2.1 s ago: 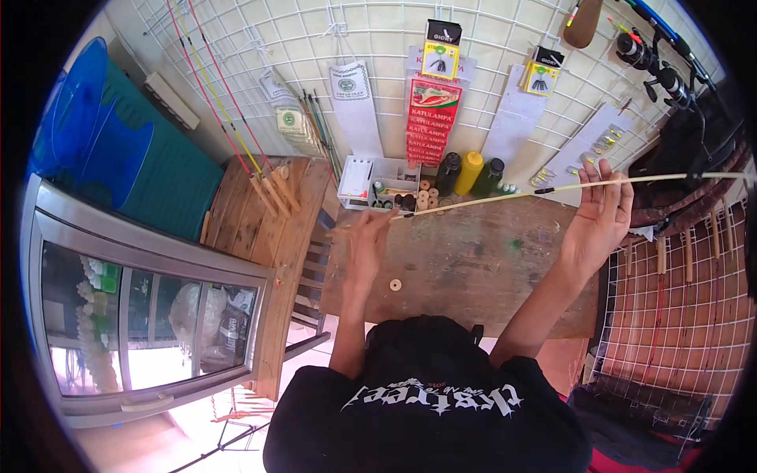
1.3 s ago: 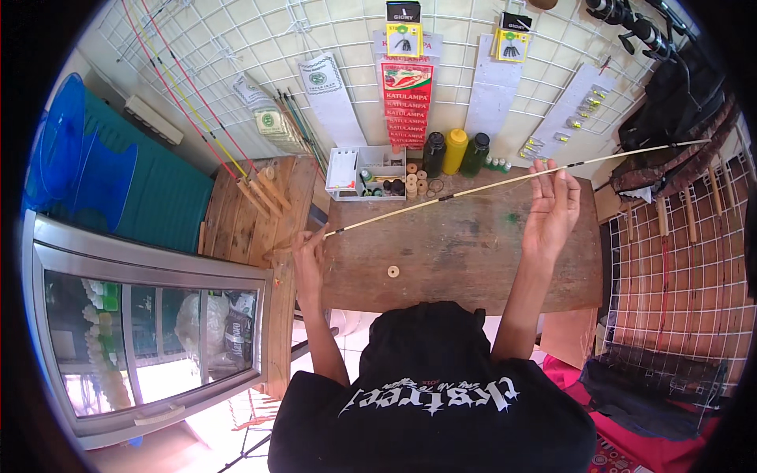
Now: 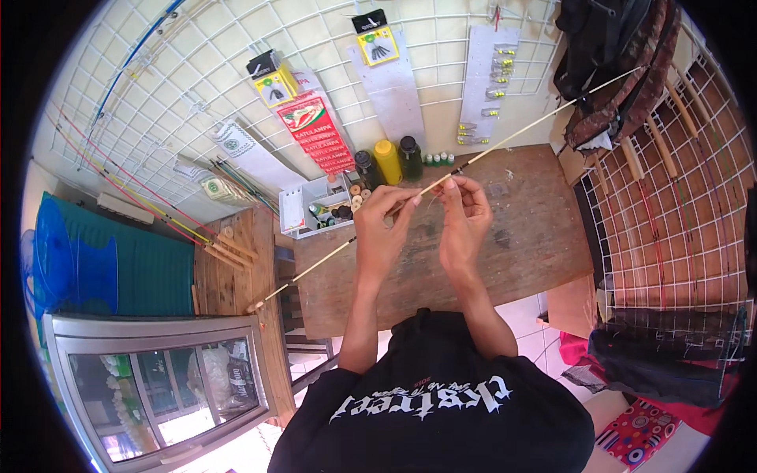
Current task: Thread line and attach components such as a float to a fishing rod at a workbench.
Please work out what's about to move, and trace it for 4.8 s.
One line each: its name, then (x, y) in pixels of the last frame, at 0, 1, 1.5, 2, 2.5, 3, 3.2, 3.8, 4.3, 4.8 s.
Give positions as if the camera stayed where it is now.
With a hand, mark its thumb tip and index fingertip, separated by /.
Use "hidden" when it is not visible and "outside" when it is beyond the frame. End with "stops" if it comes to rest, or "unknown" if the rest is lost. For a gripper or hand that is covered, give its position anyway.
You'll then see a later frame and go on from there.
thin pale yellow fishing rod: (450, 176) (454, 174) (455, 176) (451, 175) (442, 192) (435, 202) (435, 202) (435, 202) (436, 206) (445, 213)
left hand: (416, 201)/(416, 191) (417, 200)/(417, 190) (418, 203)/(419, 191) (416, 202)/(415, 193) (402, 216)/(404, 208) (395, 226)/(397, 219) (394, 226)/(396, 218) (394, 227)/(396, 220) (397, 229)/(399, 222) (405, 234)/(407, 225)
right hand: (452, 184)/(453, 181) (456, 183)/(464, 182) (461, 181)/(463, 175) (475, 173)/(471, 170) (542, 148)/(544, 143) (540, 151)/(545, 148) (541, 154)/(544, 149) (541, 155)/(544, 150) (548, 155)/(547, 151) (586, 156)/(581, 153)

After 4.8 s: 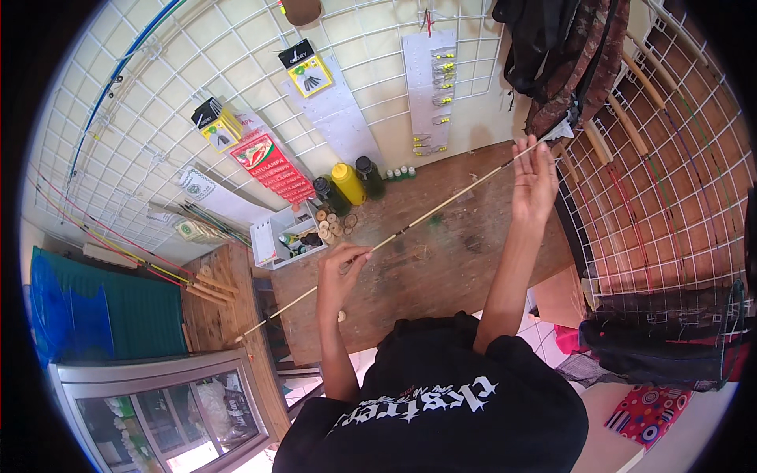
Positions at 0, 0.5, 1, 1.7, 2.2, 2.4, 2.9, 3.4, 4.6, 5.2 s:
thin pale yellow fishing rod: (402, 231) (405, 241) (402, 240) (404, 244) (407, 246) (409, 248) (418, 251) (400, 262) (399, 256) (404, 261)
thin clear fishing line: hidden hidden hidden hidden hidden hidden hidden (579, 171) (602, 160) (552, 196)
left hand: (367, 256)/(368, 247) (372, 262)/(375, 254) (371, 261)/(374, 253) (375, 265)/(377, 255) (377, 269)/(381, 258) (378, 270)/(381, 260) (404, 260)/(403, 244) (565, 188)/(562, 170) (555, 182)/(550, 173) (514, 211)/(517, 202)
right hand: (544, 149)/(539, 146) (583, 148)/(582, 148) (577, 155)/(579, 153) (577, 148)/(582, 146) (579, 150)/(579, 147) (582, 153)/(583, 148) (591, 162)/(591, 158) (587, 170)/(589, 165) (619, 171)/(614, 168) (557, 201)/(554, 197)

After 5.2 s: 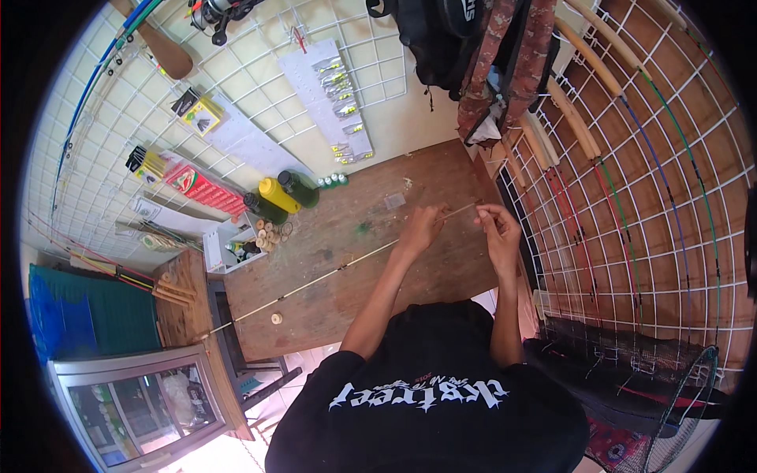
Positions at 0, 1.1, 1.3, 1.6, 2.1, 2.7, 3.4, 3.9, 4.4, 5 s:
thin pale yellow fishing rod: (345, 265) (361, 304) (346, 296) (349, 302) stops
small yellow float bead: hidden hidden hidden hidden hidden hidden (311, 258) (388, 274) (406, 267) (412, 261)
thin clear fishing line: (478, 206) hidden hidden hidden hidden hidden hidden (406, 268) (413, 268) (419, 262)
left hand: (443, 219)/(447, 209) (388, 286)/(381, 275) (358, 302)/(349, 293) (315, 286)/(309, 282) (226, 265)/(223, 264) (222, 263)/(220, 265) (306, 259)/(307, 254) (381, 275)/(381, 271) (400, 270)/(407, 267) (405, 263)/(414, 260)
right hand: (483, 212)/(481, 207) (461, 227)/(460, 226) (447, 219)/(446, 217) (435, 232)/(436, 230) (428, 254)/(427, 246) (423, 254)/(421, 247) (412, 261)/(414, 258) (412, 270)/(412, 262) (419, 269)/(419, 258) (423, 264)/(425, 252)

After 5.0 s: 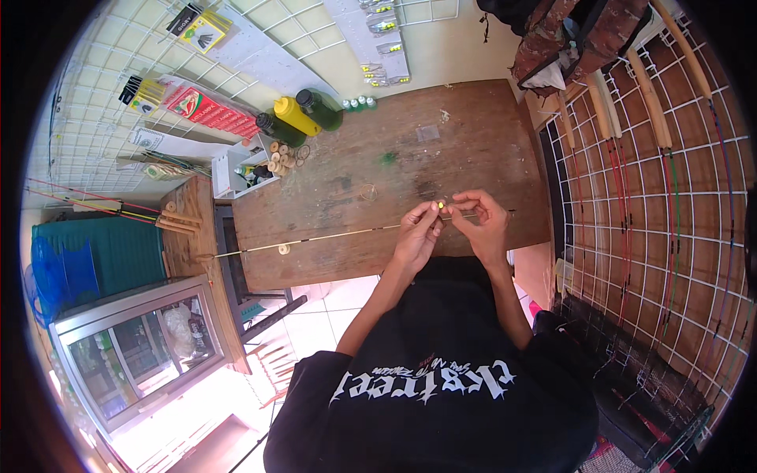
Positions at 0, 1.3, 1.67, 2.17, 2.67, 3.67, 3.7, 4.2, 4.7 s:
small yellow float bead: (441, 205) (455, 196) (490, 200) (482, 205) hidden hidden hidden hidden hidden
thin clear fishing line: (448, 207) (449, 194) (463, 190) (479, 192) (493, 200) (496, 204) (496, 204) (498, 201) (498, 197)
left hand: (433, 205)/(443, 203) (438, 195)/(434, 192) (431, 173)/(431, 172) (472, 169)/(471, 170) (492, 195)/(490, 193) (497, 198)/(492, 197) (498, 201)/(493, 199) (493, 198)/(494, 197) (495, 192)/(492, 189)
right hand: (454, 210)/(457, 197) (471, 213)/(472, 208) (489, 207)/(488, 205) (489, 211)/(488, 207) (494, 205)/(496, 202) (495, 212)/(495, 207) (495, 212)/(496, 207) (501, 209)/(503, 200) (500, 209)/(502, 201)

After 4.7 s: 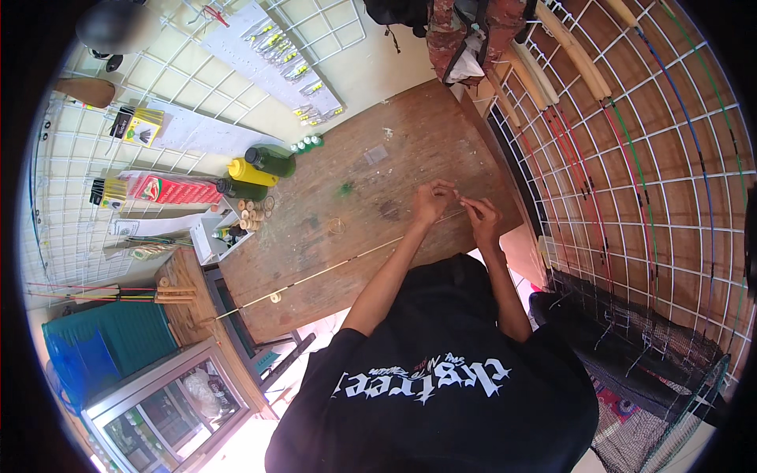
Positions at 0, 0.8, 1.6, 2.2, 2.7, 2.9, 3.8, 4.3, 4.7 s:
small yellow float bead: hidden hidden (465, 206) (466, 205) (470, 203) (470, 204) (474, 199) (486, 185) (475, 191)
thin clear fishing line: (459, 196) (464, 195) (458, 189) (449, 183) (445, 182) (444, 183) (438, 184) (444, 183) (431, 207)
left hand: (455, 192)/(452, 189) (458, 186)/(455, 202) (450, 172)/(446, 177) (427, 157)/(426, 165) (413, 158)/(414, 165) (412, 156)/(413, 163) (396, 166)/(398, 174) (401, 181)/(402, 188) (432, 205)/(431, 210)
right hand: (464, 207)/(464, 199) (471, 206)/(472, 198) (469, 201)/(468, 197) (471, 201)/(470, 199) (472, 201)/(470, 199) (474, 201)/(470, 199) (480, 194)/(475, 192) (488, 184)/(486, 181) (439, 211)/(435, 206)

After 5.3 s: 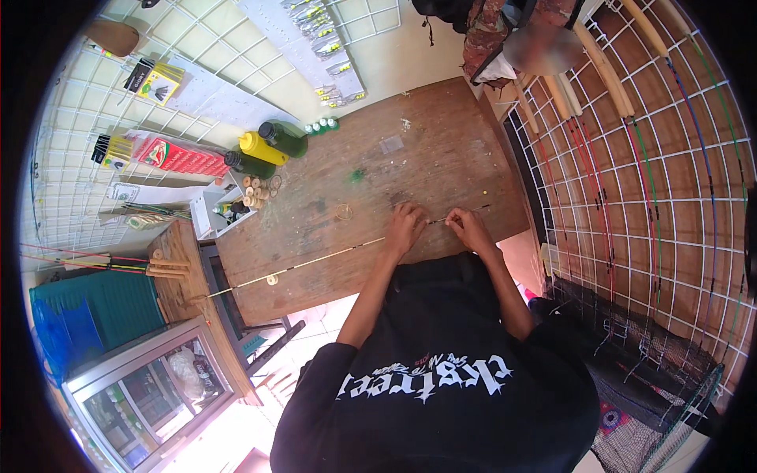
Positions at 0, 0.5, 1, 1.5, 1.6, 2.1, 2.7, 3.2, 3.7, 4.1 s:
thin pale yellow fishing rod: (357, 246) (357, 246) (357, 246) (359, 243) (355, 224) (354, 230) stops
left hand: (428, 217)/(423, 210) (410, 228)/(406, 225) (392, 224)/(382, 222) (355, 225)/(352, 231) (345, 225)/(343, 230) (340, 226)/(340, 234) (339, 228)/(339, 235) (344, 234)/(341, 240) (348, 241)/(343, 242) (346, 241)/(343, 242)
right hand: (448, 222)/(450, 220) (450, 217)/(452, 215) (497, 187)/(498, 186) (517, 185)/(517, 185) (514, 185)/(514, 184) (459, 205)/(459, 199) (438, 204)/(439, 201) stops

